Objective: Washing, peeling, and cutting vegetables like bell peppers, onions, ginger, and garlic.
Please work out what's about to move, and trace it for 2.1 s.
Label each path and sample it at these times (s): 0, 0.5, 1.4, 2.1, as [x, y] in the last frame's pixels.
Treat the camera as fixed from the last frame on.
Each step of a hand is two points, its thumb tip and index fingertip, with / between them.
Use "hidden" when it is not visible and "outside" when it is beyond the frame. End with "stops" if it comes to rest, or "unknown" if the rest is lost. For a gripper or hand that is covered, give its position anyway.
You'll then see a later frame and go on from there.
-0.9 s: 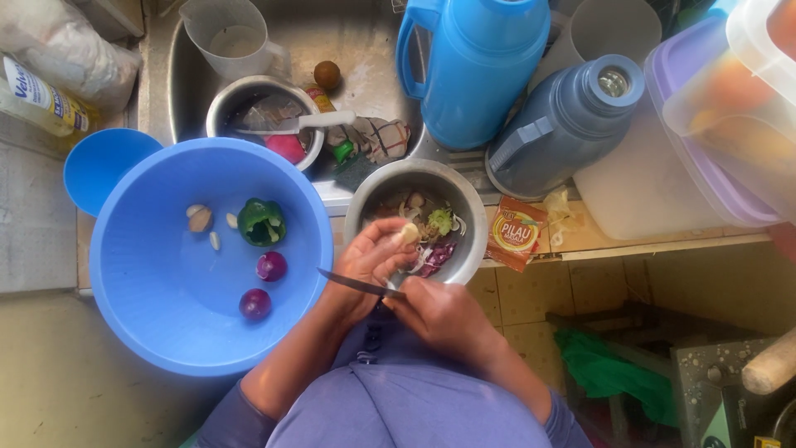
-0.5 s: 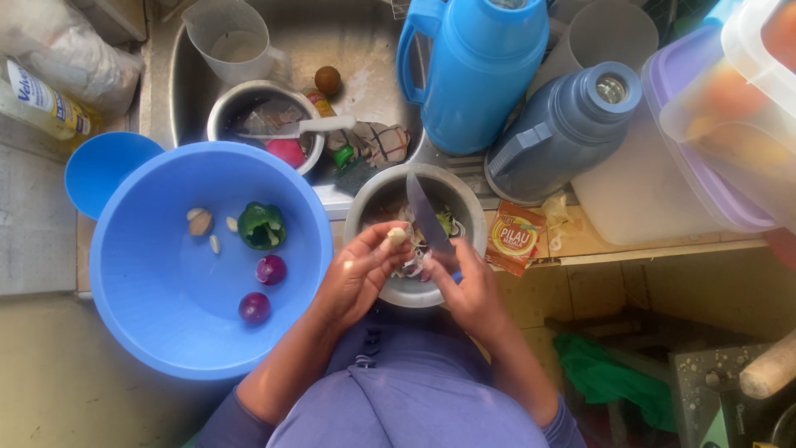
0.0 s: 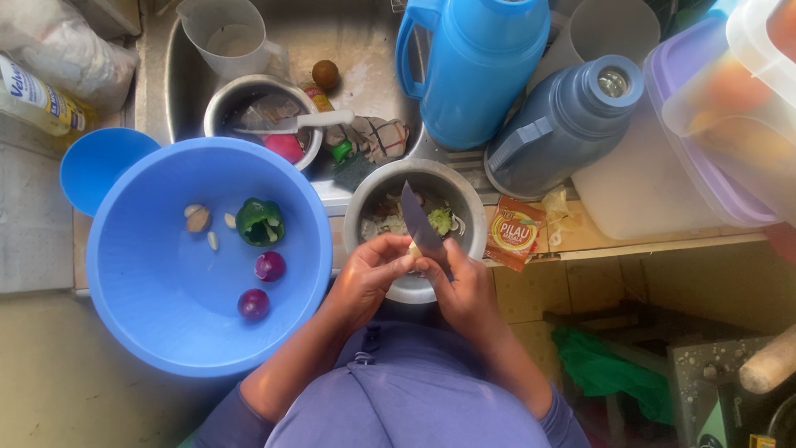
kitchen knife with dark blade: [422, 229] [422, 230] [426, 236] [416, 249]
garlic clove: [413, 250] [411, 253] [415, 266] [410, 273]
left hand: [408, 259]/[414, 244] [409, 264]/[415, 246] [410, 273]/[411, 260] [407, 280]/[404, 271]
right hand: [420, 263]/[427, 253] [421, 263]/[416, 261] [419, 277]/[434, 272] [417, 282]/[426, 282]

